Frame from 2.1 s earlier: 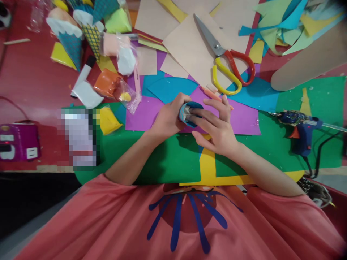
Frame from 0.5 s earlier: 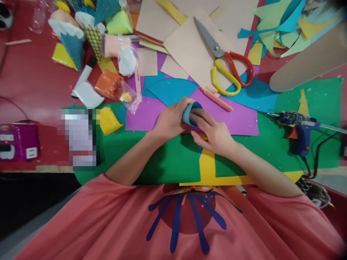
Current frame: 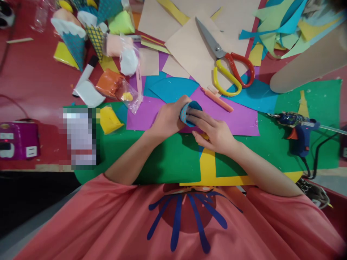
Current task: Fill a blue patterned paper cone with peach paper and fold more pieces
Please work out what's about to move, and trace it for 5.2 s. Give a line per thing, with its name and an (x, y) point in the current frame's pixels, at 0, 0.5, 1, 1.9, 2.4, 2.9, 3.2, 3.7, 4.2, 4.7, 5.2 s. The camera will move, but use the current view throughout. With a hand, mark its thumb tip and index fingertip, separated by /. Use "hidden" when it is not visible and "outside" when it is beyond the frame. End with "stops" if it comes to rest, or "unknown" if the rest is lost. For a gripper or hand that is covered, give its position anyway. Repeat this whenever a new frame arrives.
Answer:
blue patterned paper cone: (190, 114) (191, 115) (190, 115) (192, 116) (202, 101) (201, 104) (201, 106) (193, 114) (192, 118) stops
left hand: (189, 116)/(190, 110) (190, 118)/(191, 111) (193, 112)/(189, 109) (194, 118)/(190, 109) (199, 115)/(198, 95) (200, 114)/(199, 102) (202, 112)/(200, 104) (201, 124)/(198, 114) (206, 124)/(196, 116) (203, 123)/(195, 114) (200, 123)/(196, 116)
right hand: (193, 132)/(183, 119) (193, 132)/(183, 121) (194, 131)/(183, 121) (193, 132)/(184, 120) (208, 105)/(214, 123) (205, 108)/(207, 119) (204, 111)/(212, 126) (196, 131)/(190, 125) (195, 136)/(188, 127) (196, 136)/(189, 128) (192, 139)/(190, 129)

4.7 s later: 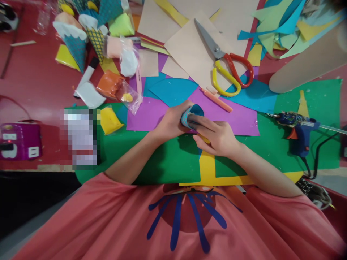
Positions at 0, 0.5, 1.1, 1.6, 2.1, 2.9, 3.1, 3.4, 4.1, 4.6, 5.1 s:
blue patterned paper cone: (191, 117) (191, 119) (189, 112) (184, 105) (174, 92) (164, 82) stops
peach tissue paper roll: (310, 64) (310, 64) (310, 64) (301, 75) (296, 82) (218, 129) (220, 132) (215, 122) (197, 122) (204, 129) (201, 140)
left hand: (202, 124)/(194, 114) (199, 124)/(195, 116) (192, 117)/(192, 105) (186, 111)/(185, 98) (178, 102)/(174, 83) (206, 118)/(200, 120) (205, 121)/(203, 107) (202, 112)/(194, 103) (199, 114)/(197, 94) (197, 109)/(194, 105) (201, 116)/(201, 113)
right hand: (195, 136)/(188, 128) (191, 139)/(189, 129) (204, 126)/(195, 119) unknown

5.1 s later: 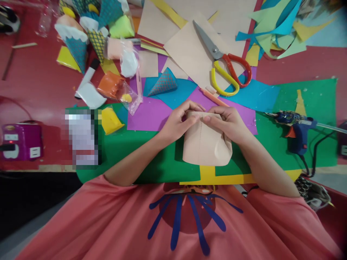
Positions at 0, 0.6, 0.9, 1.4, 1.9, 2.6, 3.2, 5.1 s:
blue patterned paper cone: (164, 82) (164, 82) (164, 82) (164, 82) (164, 82) (164, 82) (164, 82) (187, 100)
peach tissue paper roll: (201, 139) (195, 139) (192, 138) (192, 139) (191, 139) (191, 138) (192, 138) (290, 59)
peach tissue sheet: hidden hidden hidden (213, 148) (215, 153) (217, 156) (228, 147) (276, 88)
left hand: (200, 116)/(201, 113) (198, 112)/(197, 114) (197, 111)/(194, 113) (203, 121)/(205, 117) (203, 121)/(204, 117) (203, 121)/(203, 118) (203, 121)/(204, 117) (183, 112)/(188, 94)
right hand: (201, 116)/(206, 124) (203, 116)/(201, 123) (197, 125)/(205, 130) (199, 140)/(205, 142) (200, 142)/(204, 145) (203, 154)/(211, 156) (215, 143)/(219, 147) (295, 68)/(304, 95)

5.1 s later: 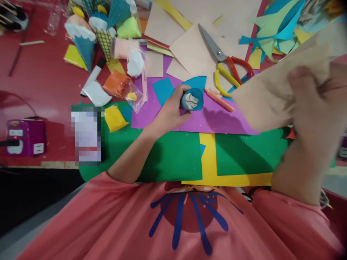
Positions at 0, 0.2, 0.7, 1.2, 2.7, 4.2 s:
blue patterned paper cone: (192, 100) (193, 102) (191, 105) (190, 108) (197, 112) (197, 114)
peach tissue sheet: (279, 90) (244, 82) (199, 103) (204, 100) (207, 101) (209, 109)
left hand: (187, 112)/(193, 94) (187, 114)/(192, 95) (199, 120)/(198, 101) (196, 119)/(194, 98) (192, 117)/(200, 102) (191, 118)/(197, 105)
right hand: (298, 71)/(305, 97) (263, 71)/(244, 89) (199, 127)/(211, 95) (201, 124)/(199, 113) (196, 121)/(203, 114) (200, 118)/(197, 125)

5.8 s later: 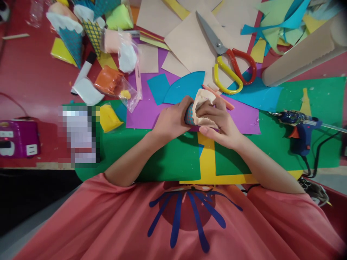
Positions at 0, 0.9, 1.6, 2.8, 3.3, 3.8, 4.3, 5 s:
blue patterned paper cone: (190, 114) (196, 113) (198, 112) (194, 110) (198, 110) (199, 108) (202, 111) (195, 109)
peach tissue sheet: (205, 108) (212, 108) (212, 107) (206, 98) (210, 102) (210, 101) (215, 102) (209, 100)
left hand: (194, 120)/(192, 107) (191, 121)/(199, 103) (194, 119)/(201, 101) (192, 120)/(197, 101) (199, 119)/(201, 99) (188, 115)/(200, 95) (192, 117)/(204, 100) (197, 117)/(199, 98)
right hand: (197, 129)/(196, 129) (201, 115)/(199, 124) (203, 114)/(202, 114) (201, 120)/(196, 118) (202, 115)/(203, 121) (207, 111)/(208, 108) (207, 111)/(214, 118) (197, 120)/(197, 119)

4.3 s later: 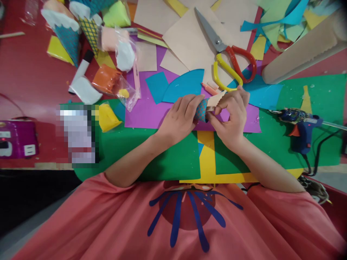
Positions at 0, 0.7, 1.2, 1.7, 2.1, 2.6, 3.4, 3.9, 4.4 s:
blue patterned paper cone: (201, 110) (195, 107) (193, 103) (199, 106) (199, 109) (199, 108) (192, 109) stops
peach tissue sheet: (215, 100) (209, 98) (206, 95) (213, 100) (214, 99) (213, 97) (205, 99) stops
left hand: (192, 115)/(203, 98) (197, 116)/(198, 97) (195, 113)/(195, 90) (195, 112)/(200, 92) (193, 112)/(203, 93) (195, 113)/(205, 92) (198, 120)/(199, 98) (202, 122)/(199, 100) (205, 123)/(199, 102)
right hand: (206, 110)/(214, 116) (196, 119)/(196, 118) (198, 120)/(193, 112) (206, 110)/(201, 121) (205, 104)/(206, 120) (204, 105)/(210, 104) (201, 123)/(191, 114) (199, 126)/(189, 115) (205, 119)/(189, 114)

